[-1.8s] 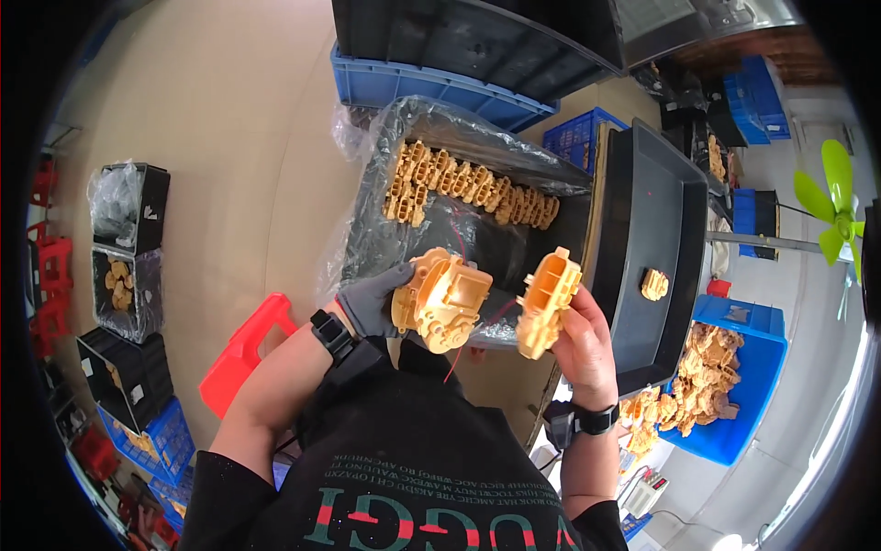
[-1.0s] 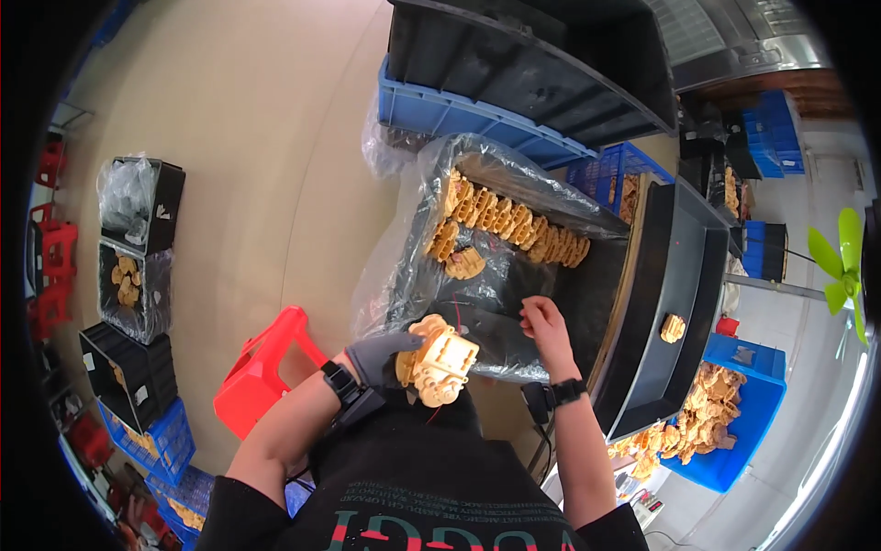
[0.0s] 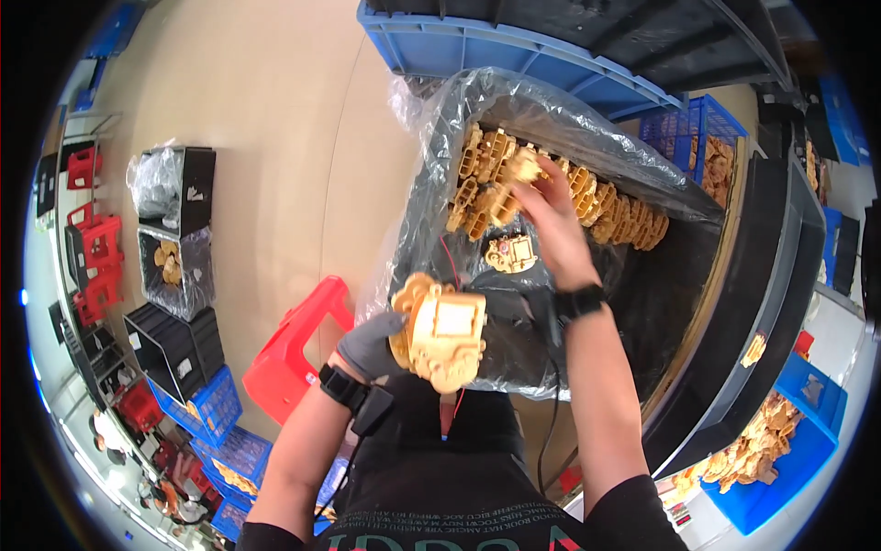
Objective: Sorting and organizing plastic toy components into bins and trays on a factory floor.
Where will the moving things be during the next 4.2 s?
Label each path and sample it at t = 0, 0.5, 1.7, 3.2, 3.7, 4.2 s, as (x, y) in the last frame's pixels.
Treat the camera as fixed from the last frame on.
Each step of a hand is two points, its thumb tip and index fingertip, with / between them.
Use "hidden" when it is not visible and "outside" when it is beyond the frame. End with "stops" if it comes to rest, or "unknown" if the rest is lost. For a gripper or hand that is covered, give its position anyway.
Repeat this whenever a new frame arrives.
bunch of tan plastic toy parts: (439, 332) (465, 297) (449, 263) (450, 276) stops
tan plastic toy part: (522, 169) (510, 315) (471, 274) (479, 280) stops
tan plastic toy part: (509, 252) (509, 252) (509, 252) (503, 230) (499, 211) (502, 217)
left hand: (402, 314)/(445, 291) (464, 302)/(467, 288) (446, 298)/(436, 262) (455, 392)/(457, 353) (443, 381)/(445, 341) (448, 393)/(456, 350)
right hand: (516, 190)/(533, 161) (496, 311)/(499, 276) (456, 281)/(476, 260) (509, 225)/(528, 224) (500, 202)/(509, 197) (543, 235)/(546, 231)

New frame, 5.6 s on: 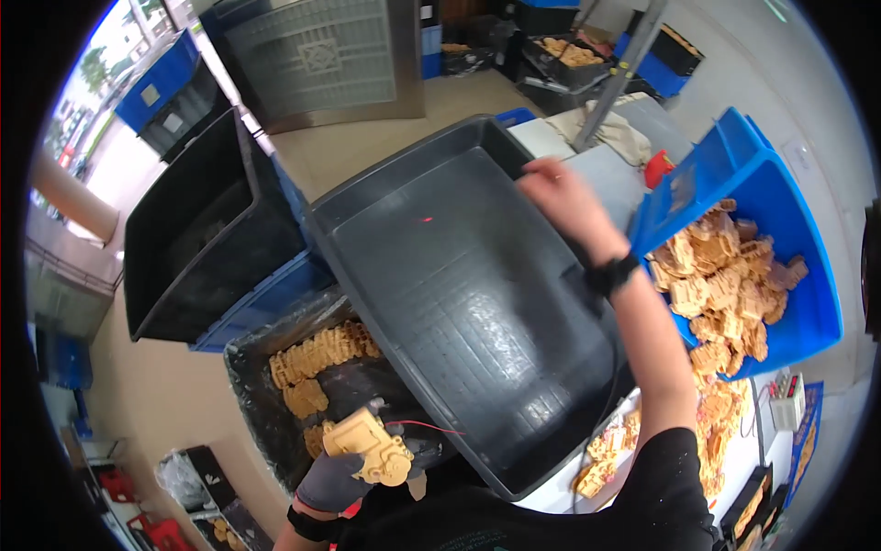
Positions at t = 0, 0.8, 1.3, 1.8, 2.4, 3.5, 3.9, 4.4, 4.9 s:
tan plastic toy part: (368, 446) (325, 494) (338, 431) (328, 471) (343, 499) (317, 462) (308, 462) (303, 451) (308, 449)
tan plastic toy part: hidden (611, 146) (324, 440) (299, 473) (279, 530) (293, 495) (293, 481) (293, 470) (300, 459)
left hand: (353, 454)/(377, 410) (308, 495)/(325, 467) (281, 424)/(317, 407) (267, 466)/(300, 454) (292, 487)/(328, 497) (288, 488)/(300, 451) (283, 488)/(284, 445) (277, 473)/(287, 436) (280, 461)/(291, 432)
right hand: (523, 189)/(530, 171) (614, 172)/(619, 165) (334, 472)/(335, 411) (303, 494)/(311, 448) (306, 537)/(265, 505) (291, 511)/(308, 468) (290, 498)/(307, 452) (296, 493)/(306, 445) (297, 485)/(308, 434)

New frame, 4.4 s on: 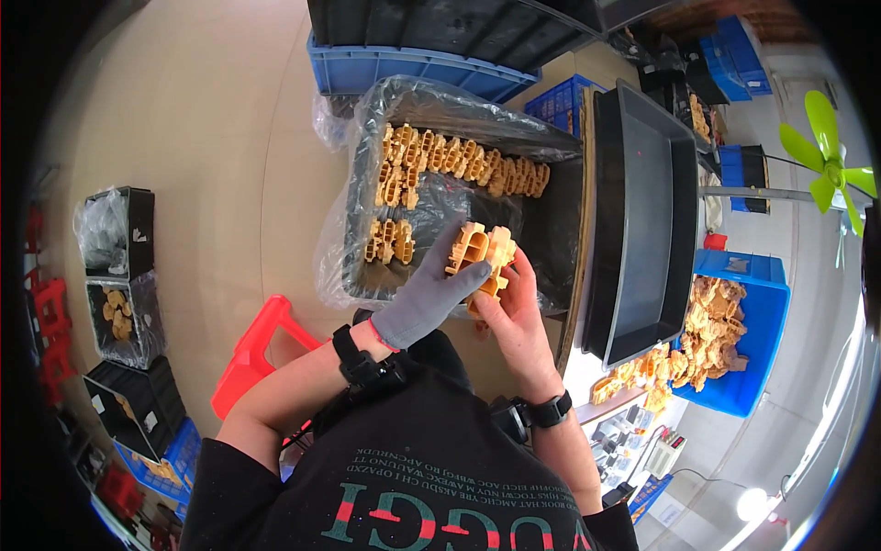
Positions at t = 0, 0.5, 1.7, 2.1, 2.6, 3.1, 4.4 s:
tan plastic toy part: (469, 249) (459, 249) (444, 223) (434, 196) (426, 191) stops
tan plastic toy part: (494, 267) (484, 257) (460, 220) (447, 196) (440, 193) stops
left hand: (484, 264)/(465, 223) (454, 249)/(445, 220) (421, 261)/(393, 247) (384, 283)/(364, 265) (370, 287)/(355, 271) (371, 297)/(366, 274) (371, 199)/(364, 183)
right hand: (477, 299)/(512, 246) (457, 289)/(494, 234) (443, 229)/(464, 215) (425, 206)/(454, 189) (418, 204)/(454, 183) (448, 207)/(446, 204) (621, 344)/(612, 348)

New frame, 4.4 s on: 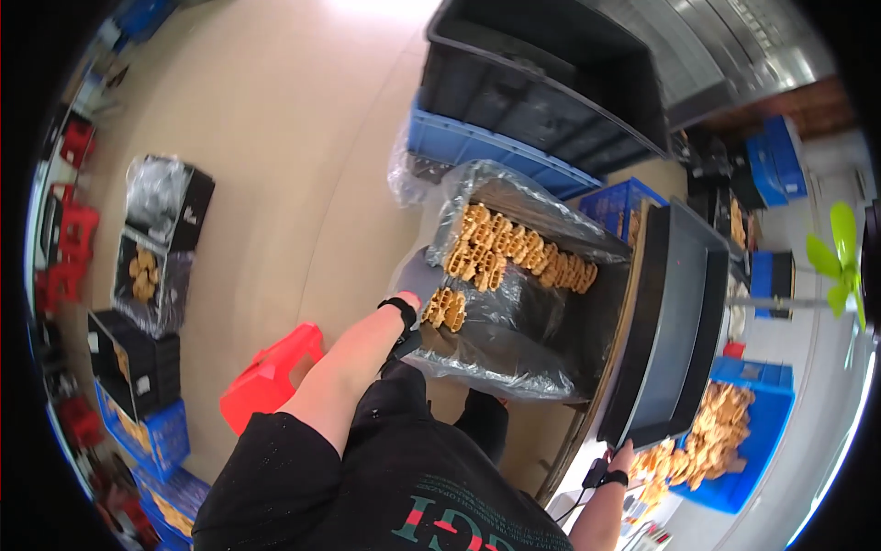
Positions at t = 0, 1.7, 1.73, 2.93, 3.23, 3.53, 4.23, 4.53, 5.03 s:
shallow dark gray tray: (674, 324) (665, 330) (667, 331) (572, 334) (541, 312) (532, 310) (534, 303) (544, 296) (577, 331)
plastic-lined black bin: (520, 289) (509, 291) (513, 291) (486, 369) stops
red plastic stool: (271, 379) (271, 379) (271, 379) (271, 379) (271, 379) (271, 379) (271, 379) (271, 379) (305, 435)
left hand: (438, 266)/(433, 248) (442, 282)/(424, 245) (454, 295)/(441, 258) (481, 322)/(493, 286) (435, 317)/(441, 284) (446, 331)/(445, 292) (463, 329)/(464, 289) (483, 310)/(483, 264) (520, 504)/(537, 504)
right hand: (631, 436)/(622, 439) (621, 427)/(616, 427) (619, 428)/(613, 428) (576, 461)/(561, 443) (546, 437)/(544, 427) (576, 417)/(574, 410) (441, 482)/(438, 476) (342, 499)/(339, 496) (321, 459)/(320, 453)

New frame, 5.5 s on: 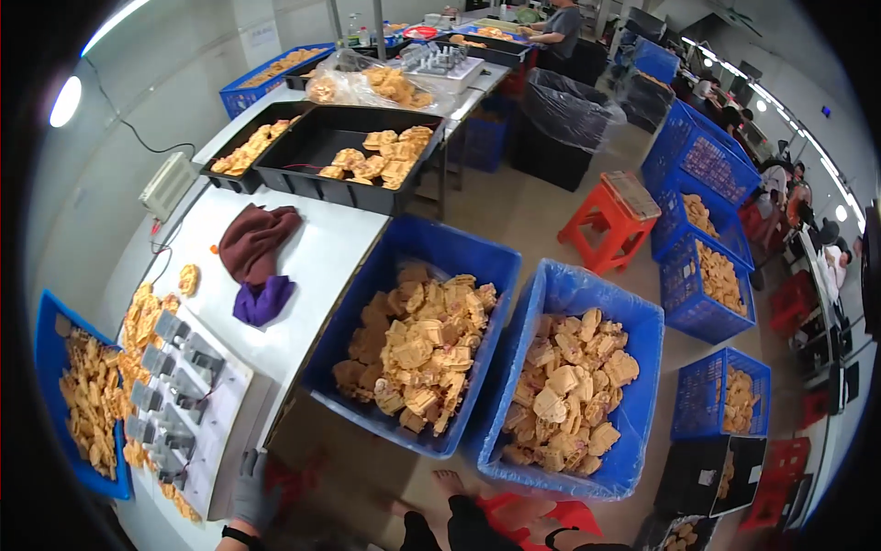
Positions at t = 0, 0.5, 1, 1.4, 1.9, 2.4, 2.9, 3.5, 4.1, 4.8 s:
red plastic stool: (544, 521) (539, 532) (532, 527) (510, 526) (475, 531) (429, 472) (445, 501) (455, 502) (368, 491) (368, 492)
left hand: (275, 491)/(260, 458) (274, 500)/(268, 471) (274, 501)/(276, 474) (282, 510)/(282, 483) (283, 514)/(286, 488) (276, 503)/(282, 480) (317, 497)/(325, 479) (308, 495)/(302, 490) (314, 503)/(309, 497) (320, 505)/(312, 497)
right hand: (527, 534)/(524, 526) (512, 546)/(519, 535) (528, 550)/(533, 548) outside (467, 536)/(471, 537) (442, 491)/(444, 490) (470, 486)/(471, 487) (471, 473)/(471, 475) (481, 477)/(480, 479) (471, 481)/(466, 475)

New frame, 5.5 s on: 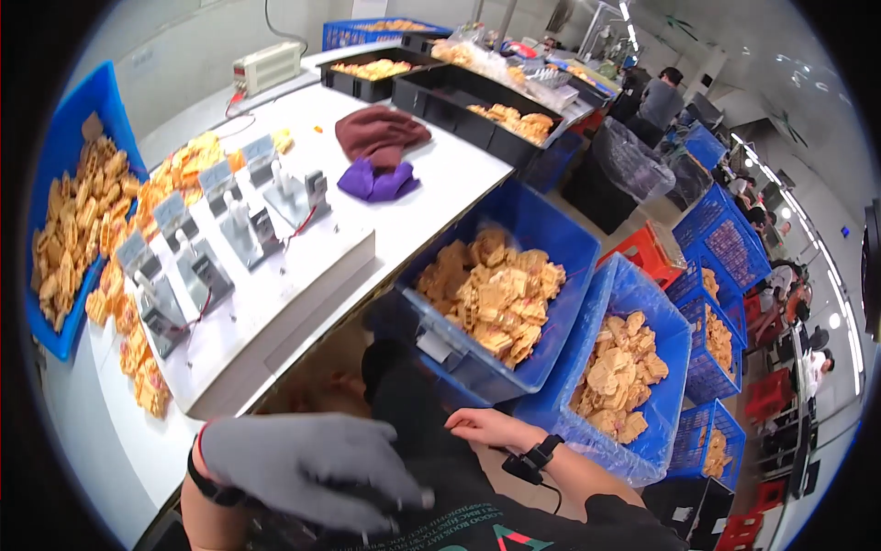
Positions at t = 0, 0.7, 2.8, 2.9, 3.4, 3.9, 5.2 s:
left hand: (381, 521)/(407, 502) (314, 490)/(337, 480) (147, 448)/(130, 437) (167, 432)/(153, 418) (178, 443)/(158, 424) (170, 427)/(138, 410) (185, 401)/(156, 392)
right hand: (456, 431)/(450, 425) outside (452, 456)/(452, 461) (437, 443)/(438, 447) (401, 421)/(402, 426) (451, 397)/(453, 406) (352, 439)/(352, 441)

